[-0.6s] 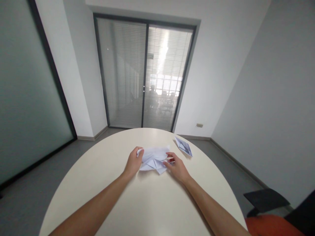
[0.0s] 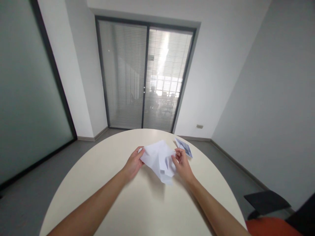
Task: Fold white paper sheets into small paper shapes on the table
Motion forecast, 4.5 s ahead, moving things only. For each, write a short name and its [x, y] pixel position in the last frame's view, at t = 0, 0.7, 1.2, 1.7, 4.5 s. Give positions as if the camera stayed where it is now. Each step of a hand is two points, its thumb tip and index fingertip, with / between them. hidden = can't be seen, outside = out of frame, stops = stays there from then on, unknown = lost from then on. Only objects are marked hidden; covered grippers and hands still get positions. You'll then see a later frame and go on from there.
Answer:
white paper sheet: [159, 160] [160, 158] [158, 148] [157, 149] [114, 169]
left hand: [145, 149]/[145, 150] [141, 146]/[139, 147] [141, 148]/[141, 149] [147, 160]/[144, 154] [187, 151]/[188, 152]
right hand: [172, 156]/[175, 151] [174, 154]/[175, 152] [174, 157]/[179, 156] [158, 170]/[164, 153] [260, 222]/[265, 225]

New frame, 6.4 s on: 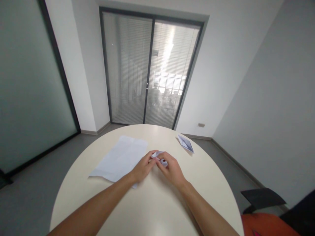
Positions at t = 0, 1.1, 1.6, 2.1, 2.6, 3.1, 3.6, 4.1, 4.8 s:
white paper sheet: [159, 158] [152, 154] [155, 152] [153, 150] [155, 152] [155, 152] [152, 149] [149, 145] [154, 148]
left hand: [157, 158]/[160, 152] [140, 145]/[142, 149] [140, 149]/[141, 149] [137, 146]/[138, 148] [141, 148]/[139, 152] [142, 148]/[140, 151] [138, 148]/[138, 147] [135, 144]/[135, 143] [139, 143]/[141, 140]
right hand: [157, 160]/[157, 162] [165, 156]/[162, 154] [170, 153]/[172, 154] [170, 156]/[165, 155] [167, 156]/[166, 154] [169, 156]/[167, 154] [167, 153]/[167, 154] [174, 150]/[174, 152] [171, 151]/[175, 150]

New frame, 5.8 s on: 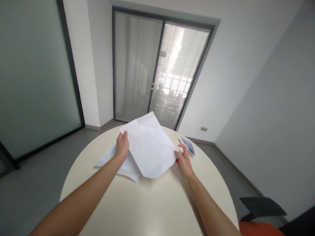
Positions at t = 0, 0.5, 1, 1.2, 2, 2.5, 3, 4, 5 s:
white paper sheet: [123, 167] [123, 167] [123, 167] [122, 173] [135, 173] [141, 176] [144, 176] [156, 178] [156, 178]
white paper sheet: [150, 145] [153, 140] [137, 154] [139, 156] [147, 154] [153, 154] [154, 154] [158, 162] [158, 162]
left hand: [128, 131]/[129, 131] [143, 139]/[138, 130] [128, 144]/[130, 135] [127, 146]/[130, 139] [138, 156]/[138, 149] [146, 158]/[143, 153] [145, 157]/[144, 152] [146, 160]/[146, 153] [147, 156]/[148, 150]
right hand: [174, 151]/[177, 146] [165, 153]/[164, 147] [143, 194]/[139, 167] [149, 185]/[146, 168] [154, 177]/[147, 165] [149, 175]/[147, 168] [148, 175]/[145, 174] [192, 156]/[191, 152] unknown

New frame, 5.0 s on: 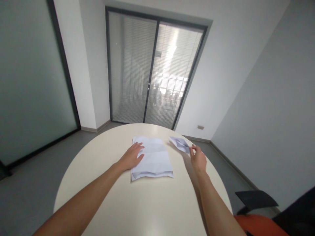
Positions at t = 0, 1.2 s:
left hand: [142, 155]/[144, 149] [146, 148]/[149, 145]

